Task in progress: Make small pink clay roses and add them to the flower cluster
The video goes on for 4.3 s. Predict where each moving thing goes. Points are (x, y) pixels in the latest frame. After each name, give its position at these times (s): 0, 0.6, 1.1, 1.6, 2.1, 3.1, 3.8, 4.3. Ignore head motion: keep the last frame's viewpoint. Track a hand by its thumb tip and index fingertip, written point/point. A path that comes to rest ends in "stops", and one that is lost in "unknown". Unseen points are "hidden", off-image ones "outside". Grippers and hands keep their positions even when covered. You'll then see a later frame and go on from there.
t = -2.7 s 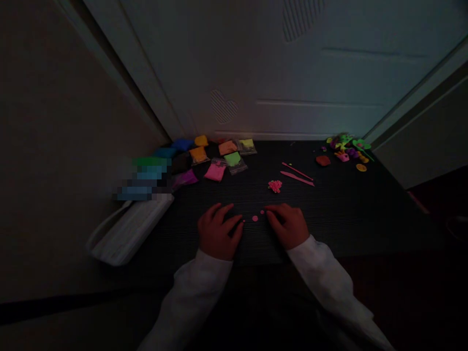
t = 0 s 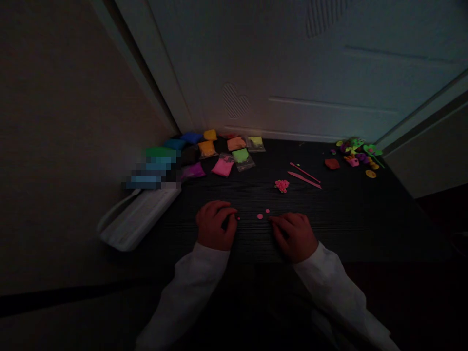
tiny pink clay bit: (238, 218) (238, 218) (238, 218) (238, 218) (239, 217) (266, 226) (261, 223) (260, 222)
left hand: (233, 216)/(236, 212) (232, 216)/(235, 212) (226, 220)/(227, 213) (231, 222)/(232, 215) (237, 220)/(237, 217) (262, 229)/(265, 224) (259, 225)/(260, 222) (257, 226)/(259, 223)
right hand: (276, 227)/(270, 219) (280, 231)/(272, 219) (275, 225)/(270, 216) (275, 224)/(270, 217) (276, 224)/(271, 217) (272, 232)/(267, 228) (286, 225)/(286, 224) (276, 222)/(274, 220)

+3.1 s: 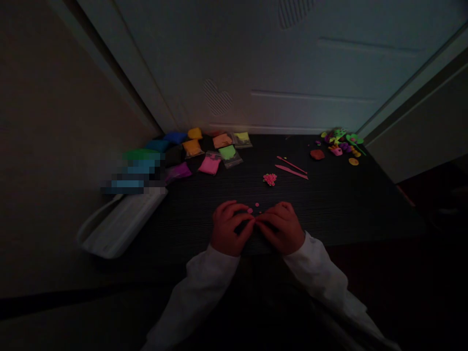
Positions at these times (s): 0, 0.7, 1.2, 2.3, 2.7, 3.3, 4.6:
tiny pink clay bit: (254, 219) (249, 217) (249, 216) (251, 217) (251, 218) (253, 219) (221, 214)
left hand: (251, 222)/(253, 218) (247, 219)/(249, 216) (246, 220)/(247, 217) (248, 221)/(248, 217) (248, 221)/(249, 218) (250, 223)/(251, 218) (222, 218)/(219, 211)
right hand: (261, 225)/(256, 221) (274, 216)/(273, 216) (265, 215)/(263, 213) (269, 216)/(267, 213) (265, 215)/(264, 211) (262, 226)/(255, 213) (288, 208)/(286, 212)

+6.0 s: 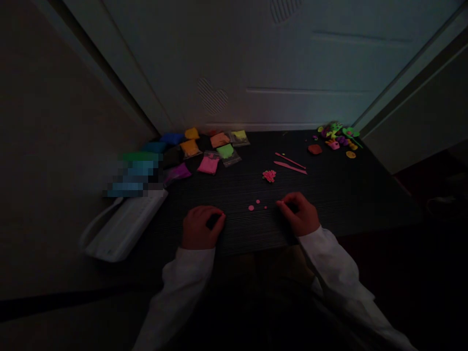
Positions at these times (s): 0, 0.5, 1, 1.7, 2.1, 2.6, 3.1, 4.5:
small pink clay ball: (258, 202) (258, 202) (258, 202) (265, 202) (270, 201) (270, 202) hidden hidden
left hand: (224, 218)/(222, 214) (229, 216)/(228, 211) (231, 214)/(229, 206) (260, 203)/(260, 201) (265, 207)/(266, 202) (267, 207)/(269, 198) (237, 209)/(239, 201) (231, 210)/(232, 203)
right hand: (280, 205)/(283, 203) (279, 205)/(280, 206) (281, 203)/(281, 201) (281, 201)/(279, 200) (278, 205)/(270, 200) (273, 207)/(266, 204) (288, 196)/(282, 199) (293, 193)/(296, 202)

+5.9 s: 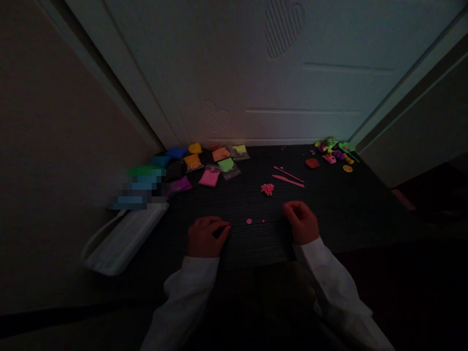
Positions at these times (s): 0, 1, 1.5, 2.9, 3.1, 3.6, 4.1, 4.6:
left hand: (229, 228)/(228, 225) (264, 222)/(266, 219) (251, 220)/(248, 220) (227, 214)/(221, 209) stops
right hand: (286, 207)/(286, 207) (283, 207)/(281, 207) (285, 207)/(285, 207) (285, 204)/(287, 205) (286, 204)/(288, 206) (290, 202)/(290, 210) (296, 198)/(290, 211) (295, 199)/(290, 211)

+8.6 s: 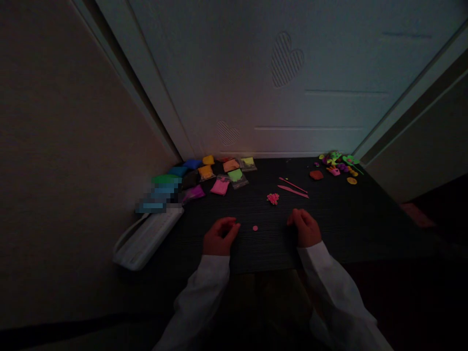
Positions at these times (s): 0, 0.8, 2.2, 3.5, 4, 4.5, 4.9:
right hand: (294, 210)/(292, 221) (282, 218)/(280, 213) (285, 217)/(290, 227) (287, 215)/(288, 220) (284, 217)/(284, 217) (282, 219)/(281, 216) (279, 222)/(281, 221)

